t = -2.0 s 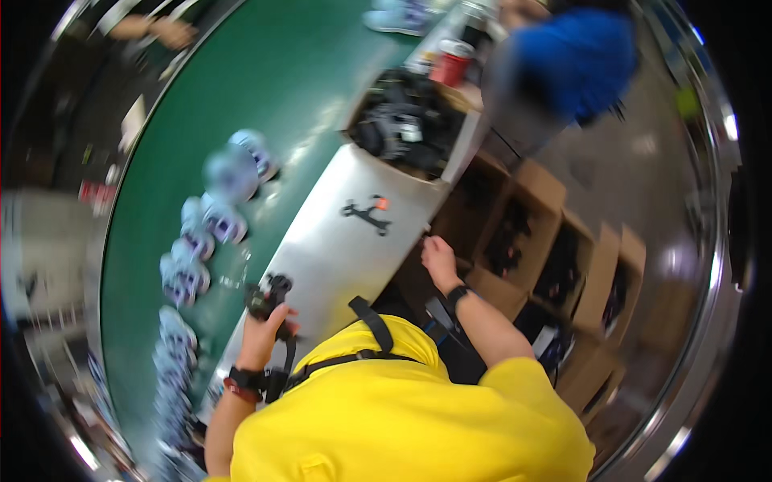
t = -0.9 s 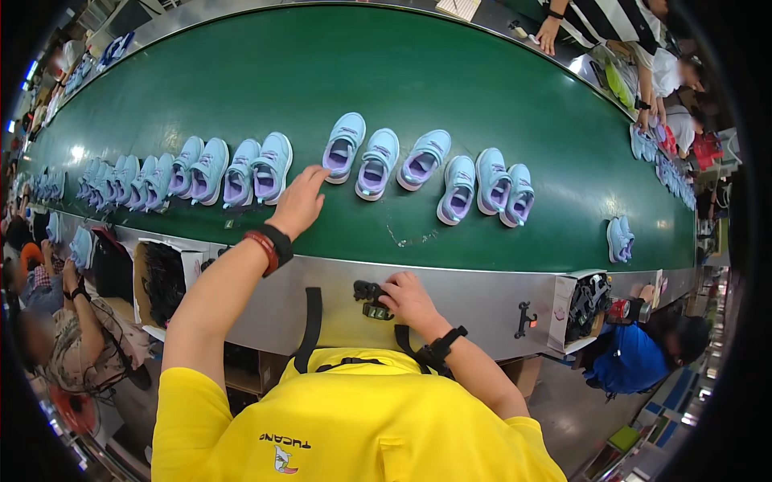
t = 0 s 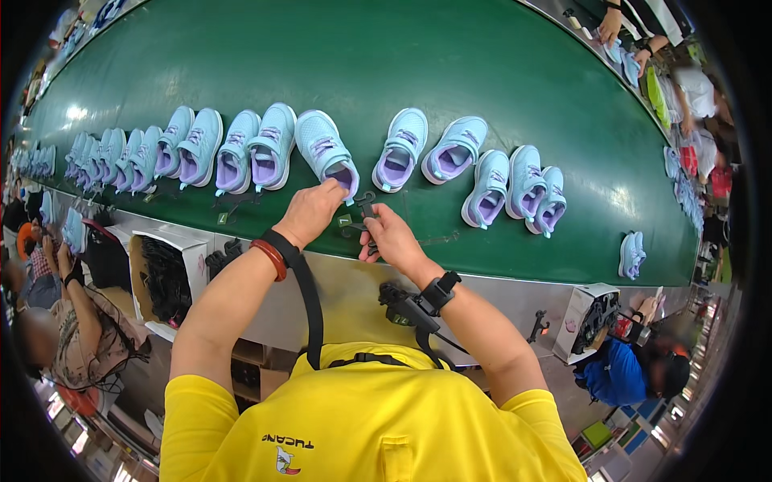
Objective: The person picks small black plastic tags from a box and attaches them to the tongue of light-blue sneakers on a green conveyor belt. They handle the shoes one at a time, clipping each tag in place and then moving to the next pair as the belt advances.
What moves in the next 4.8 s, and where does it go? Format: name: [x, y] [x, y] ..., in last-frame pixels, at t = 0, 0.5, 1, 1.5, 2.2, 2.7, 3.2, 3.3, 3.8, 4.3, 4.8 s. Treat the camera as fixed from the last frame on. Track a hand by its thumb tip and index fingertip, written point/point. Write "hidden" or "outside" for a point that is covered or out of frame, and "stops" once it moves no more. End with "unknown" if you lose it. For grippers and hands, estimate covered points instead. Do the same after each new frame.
light-blue sneaker: [401, 149] [401, 149] [403, 147] [404, 143] [375, 162] stops
light-blue sneaker: [455, 149] [455, 149] [455, 149] [455, 149] [459, 147] [431, 157] [418, 175] [416, 175] [415, 177] [412, 174] [418, 180]
light-blue sneaker: [486, 189] [486, 189] [486, 189] [486, 189] [486, 189] [486, 189] [486, 189] [486, 189] [486, 189] [486, 189] [470, 187]
bunch of black plastic hanger tags: [399, 302] [399, 302] [399, 302] [399, 302] [456, 315] [470, 317] [481, 319] stops
black plastic hanger tag: [361, 222] [349, 223] [362, 200] [364, 202] hidden hidden [339, 218] stops
black plastic hanger tag: hidden hidden hidden hidden hidden hidden [432, 241] [428, 238] [427, 252] [411, 247] [433, 233]
left hand: [340, 202]/[343, 195] [339, 202]/[358, 183] [335, 207]/[354, 193] [338, 206]/[354, 199] [411, 189]/[436, 174] [410, 192]/[418, 187] [414, 219]/[419, 216] [416, 218]/[419, 215] [415, 225]/[421, 220] [411, 214]/[419, 206] [411, 235]/[428, 223]
right hand: [367, 221]/[363, 218] [359, 219]/[357, 227] [396, 195]/[399, 183] [393, 198]/[394, 190] [446, 307]/[450, 287] [437, 299]/[443, 293] [442, 251]/[441, 234] [440, 249]/[436, 232] [436, 258]/[428, 246] [423, 254]/[418, 250] [464, 227]/[463, 209]

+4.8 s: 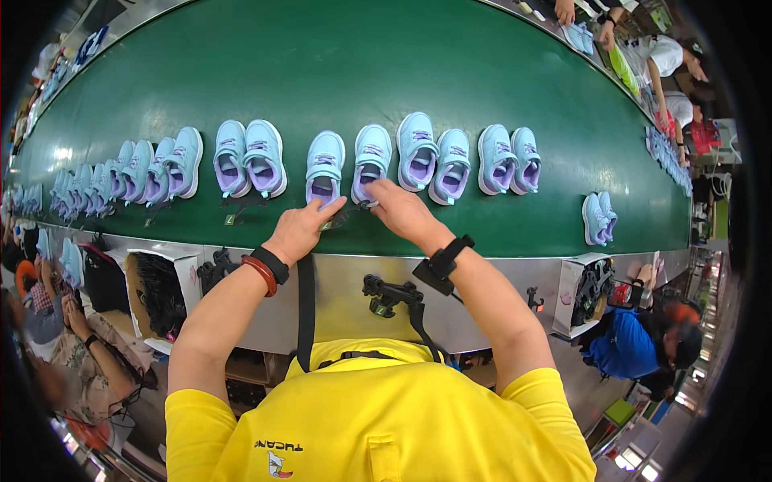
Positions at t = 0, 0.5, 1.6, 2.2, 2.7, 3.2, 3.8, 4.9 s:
light-blue sneaker: [324, 169] [324, 171] [332, 170] [417, 150] [399, 175] [393, 182] [397, 177] [404, 166]
light-blue sneaker: [416, 151] [416, 151] [416, 151] [423, 151] [406, 175] [399, 182] [401, 177] [406, 167]
bunch of black plastic hanger tags: [388, 295] [388, 295] [388, 295] [433, 296] [484, 292] stops
black plastic hanger tag: hidden hidden hidden hidden [432, 267] [419, 252] [427, 222] [429, 225]
left hand: [321, 222]/[338, 208] [319, 219]/[333, 210] [326, 222]/[341, 208] [398, 193]/[414, 177] [400, 214]/[402, 213] [401, 221]/[404, 217] [406, 227]/[417, 214] [407, 219]/[426, 199]
right hand: [376, 207]/[370, 188] [373, 208]/[374, 204] [377, 202]/[372, 194] [432, 305]/[434, 288] [445, 274]/[444, 269] [428, 254]/[419, 241] [453, 207]/[450, 191] [468, 250]/[467, 237]

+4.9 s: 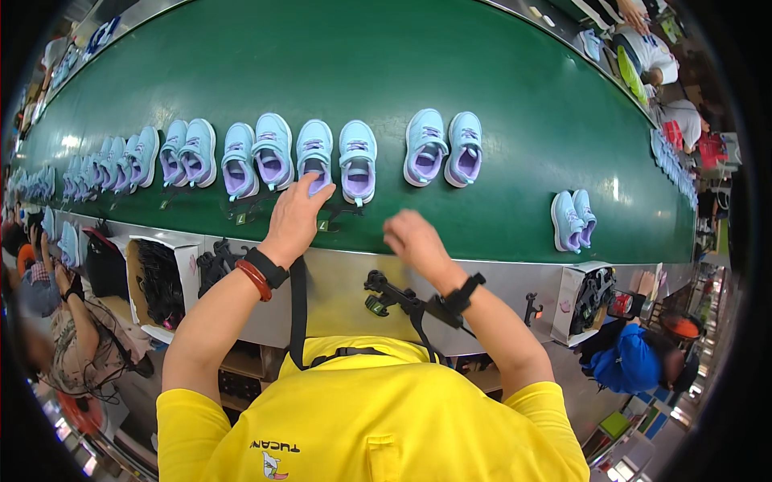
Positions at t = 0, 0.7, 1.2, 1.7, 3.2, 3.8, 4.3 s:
light-blue sneaker: [315, 155] [335, 163] stops
light-blue sneaker: [315, 155] [335, 163] stops
light-blue sneaker: [423, 147] [421, 149] [395, 162] [402, 159] [401, 163] [396, 161] [392, 156]
light-blue sneaker: [464, 149] [464, 149] [464, 149] [464, 149] [466, 162] [424, 167] [418, 164]
bunch of black plastic hanger tags: [388, 295] [402, 295] [454, 294] stops
black plastic hanger tag: hidden hidden [437, 228] [413, 233] [434, 210] [418, 222] [415, 220]
left hand: [313, 208]/[334, 189] [402, 189]/[406, 186] [395, 207]/[397, 202] [394, 203]/[407, 193] [409, 210]/[413, 206] [380, 212]/[391, 207] [380, 208]/[388, 205]
right hand: [389, 246]/[387, 232] [400, 301]/[406, 292] [428, 243]/[429, 219] [412, 237]/[406, 221] [454, 203]/[452, 200] [524, 208]/[532, 196] [538, 246]/[548, 235]

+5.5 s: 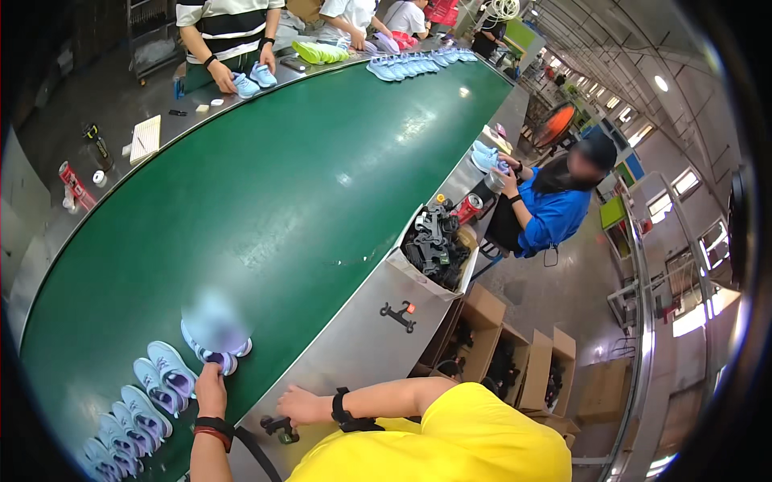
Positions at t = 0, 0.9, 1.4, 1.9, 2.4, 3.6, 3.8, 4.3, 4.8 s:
light-blue sneaker: [205, 343] [195, 361] [195, 354] [197, 359] [191, 366] [192, 371] stops
light-blue sneaker: [229, 329] [229, 329] [229, 329] [211, 336] [214, 330] [207, 356] stops
bunch of black plastic hanger tags: [280, 428] [290, 418] [290, 418] [290, 418] [290, 418] [293, 410] [296, 408] [311, 393] [311, 393]
black plastic hanger tag: hidden [232, 389] [237, 401] [223, 394] [212, 385] [226, 403] stops
black plastic hanger tag: hidden hidden hidden hidden hidden hidden hidden [297, 378] [336, 258]
left hand: [220, 375]/[219, 370] [229, 382]/[228, 378] [222, 385]/[223, 377] [223, 397]/[221, 382] [220, 398]/[222, 381] [238, 415]/[227, 386] [239, 417]/[228, 390] [269, 428]/[255, 406] [297, 309]/[300, 294]
right hand: [297, 425]/[291, 416] [264, 384]/[253, 369] [250, 388]/[246, 388] [227, 365]/[223, 360] [241, 362]/[239, 356] [296, 392]/[284, 384] [311, 407]/[300, 395] [306, 376]/[307, 369] [344, 257]/[340, 249]

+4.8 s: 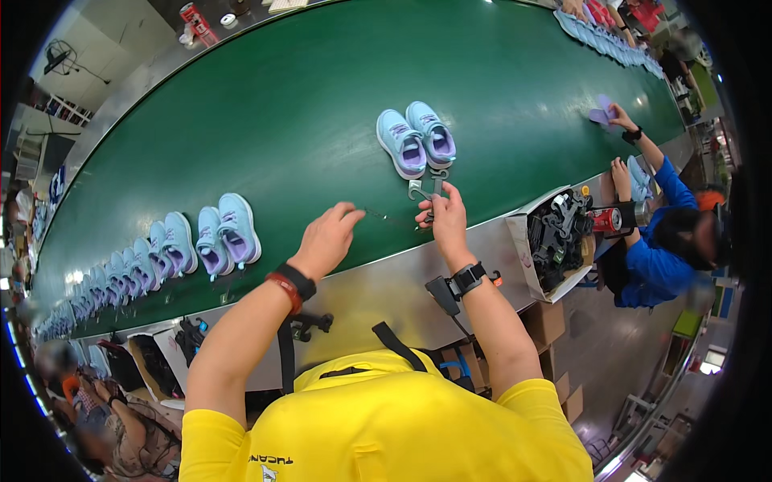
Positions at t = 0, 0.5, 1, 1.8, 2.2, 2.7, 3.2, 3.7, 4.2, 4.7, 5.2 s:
light-blue sneaker: [401, 143] [396, 144] [377, 157] [359, 168] [350, 172] [345, 172] [305, 192] stops
light-blue sneaker: [431, 135] [431, 135] [431, 135] [411, 141] [395, 164] [393, 158] [341, 195] stops
bunch of black plastic hanger tags: [310, 324] [310, 324] [310, 324] [310, 324] [310, 324] [310, 324] [310, 324] [321, 310] [328, 317] [336, 328] [339, 329]
black plastic hanger tag: [428, 193] [420, 191] [383, 224] [372, 208] [372, 210] [367, 211] [320, 232] stops
left hand: [348, 228]/[360, 213] [397, 184]/[404, 172] [362, 199]/[370, 194] [343, 212]/[356, 205] [347, 214]/[357, 208] [345, 213]/[353, 209] [304, 240]/[305, 206] [312, 339]/[314, 337] [314, 319]/[322, 306] [329, 327]/[330, 317] [327, 324]/[330, 317]
right hand: [435, 196]/[436, 185] [424, 200]/[425, 187] [386, 219]/[380, 220] [425, 175]/[420, 172] [398, 209]/[399, 198] [388, 203]/[385, 196] [367, 240]/[358, 225] [341, 320]/[337, 297] [334, 303]/[337, 299] [341, 313]/[344, 309] [346, 325]/[353, 318]

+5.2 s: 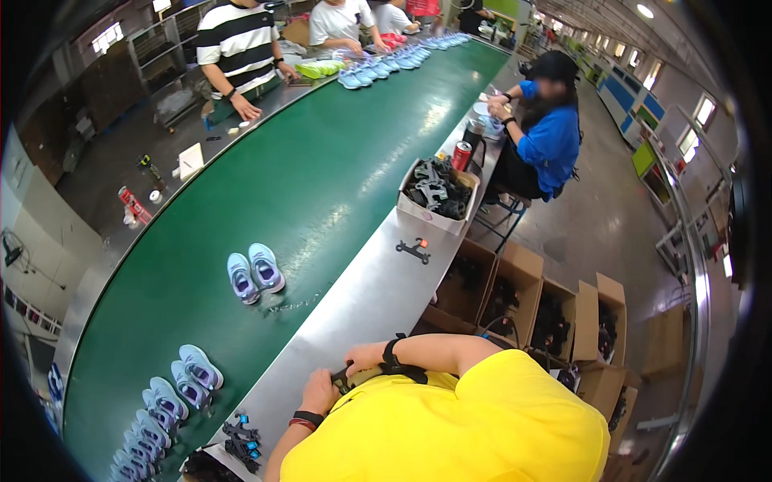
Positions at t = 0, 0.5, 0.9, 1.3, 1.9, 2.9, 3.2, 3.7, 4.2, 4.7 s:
bunch of black plastic hanger tags: [343, 380] [356, 308] [452, 229] [468, 183] [451, 191] hidden hidden hidden hidden hidden
left hand: [332, 386]/[330, 379] [314, 383]/[301, 370] [313, 381]/[300, 381] [318, 387]/[306, 384] [328, 386]/[314, 382] [267, 394]/[252, 396] [275, 393]/[259, 396] [280, 385]/[265, 392] [257, 378]/[240, 382] [257, 377]/[243, 378]
right hand: [347, 376]/[349, 369] [354, 311]/[356, 315] [446, 242]/[445, 240] [469, 192]/[472, 190] [455, 199]/[456, 201] [443, 220]/[437, 215] [382, 262]/[374, 247] [347, 268]/[342, 255] [348, 266]/[344, 250] [350, 265]/[346, 250]

